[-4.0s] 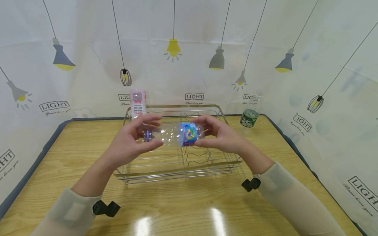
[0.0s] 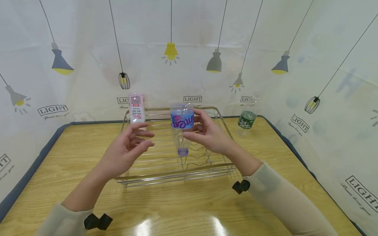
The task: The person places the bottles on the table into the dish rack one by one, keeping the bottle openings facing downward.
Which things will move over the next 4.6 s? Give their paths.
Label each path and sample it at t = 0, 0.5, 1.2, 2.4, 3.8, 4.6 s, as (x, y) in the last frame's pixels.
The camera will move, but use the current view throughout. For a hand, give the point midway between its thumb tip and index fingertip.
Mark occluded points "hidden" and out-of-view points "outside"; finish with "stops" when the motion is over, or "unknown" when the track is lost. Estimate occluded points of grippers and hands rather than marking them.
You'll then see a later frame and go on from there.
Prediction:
small clear plastic bottle with blue and purple label: (182, 128) (186, 125) (180, 114) (153, 90) (156, 113) (154, 121)
left hand: (153, 133) (125, 149) (122, 157) stops
right hand: (186, 122) (189, 118) (184, 108) (159, 86) (160, 108) (159, 114)

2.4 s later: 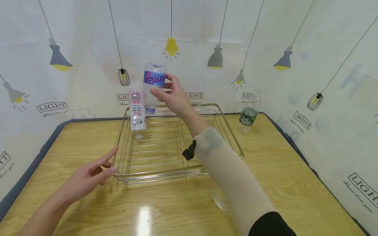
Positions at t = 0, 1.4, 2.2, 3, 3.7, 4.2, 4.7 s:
small clear plastic bottle with blue and purple label: (154, 87) (157, 110) (154, 118) stops
right hand: (159, 83) (161, 105) (160, 111) (160, 110) (160, 111) (161, 111) (162, 108)

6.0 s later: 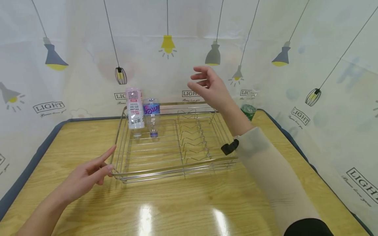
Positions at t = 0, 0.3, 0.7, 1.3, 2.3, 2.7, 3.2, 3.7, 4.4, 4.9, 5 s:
tall clear plastic bottle with green label: (249, 110) (249, 110) (249, 110) (249, 110) (247, 110) (246, 110) (252, 100) (244, 92) (202, 112) (185, 121) (181, 123)
left hand: (119, 153) (119, 153) (119, 154) (118, 154) (118, 154) (118, 153) (118, 153) (118, 154) (133, 139) (157, 133) (160, 131)
right hand: (191, 79) (209, 90) (242, 95) (259, 103) (250, 107) (247, 107) (252, 97) (245, 88) (204, 107) (186, 117) (184, 119)

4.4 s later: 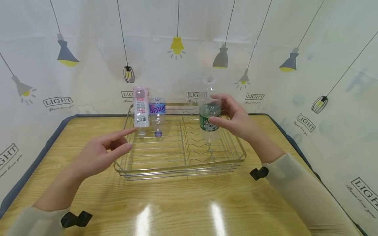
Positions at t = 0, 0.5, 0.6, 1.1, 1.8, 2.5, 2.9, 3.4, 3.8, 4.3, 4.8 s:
tall clear plastic bottle with green label: (210, 113) (192, 121) (188, 123) (175, 127) (172, 130) (169, 130) (172, 132) (171, 137) (171, 136) (169, 124) (169, 119)
left hand: (139, 137) (163, 133) (166, 130) (171, 125) (162, 127) (154, 128) (147, 124) (167, 137) (166, 136) (163, 126) (165, 120)
right hand: (210, 109) (192, 118) (190, 120) (180, 128) (186, 128) (192, 130) (192, 130) (190, 132) (192, 127) (194, 120) (183, 120)

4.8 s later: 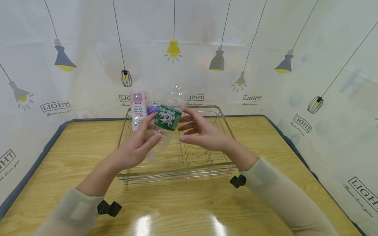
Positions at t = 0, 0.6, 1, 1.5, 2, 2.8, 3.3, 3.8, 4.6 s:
tall clear plastic bottle with green label: (167, 122) (167, 122) (168, 124) (171, 121) (176, 117) (175, 109) (168, 95) (159, 85) (166, 93)
left hand: (162, 123) (164, 124) (165, 125) (157, 127) (129, 138) (122, 150) stops
right hand: (180, 123) (174, 118) (172, 120) (175, 116) (181, 113) (181, 105) (175, 92) (165, 83) (171, 91)

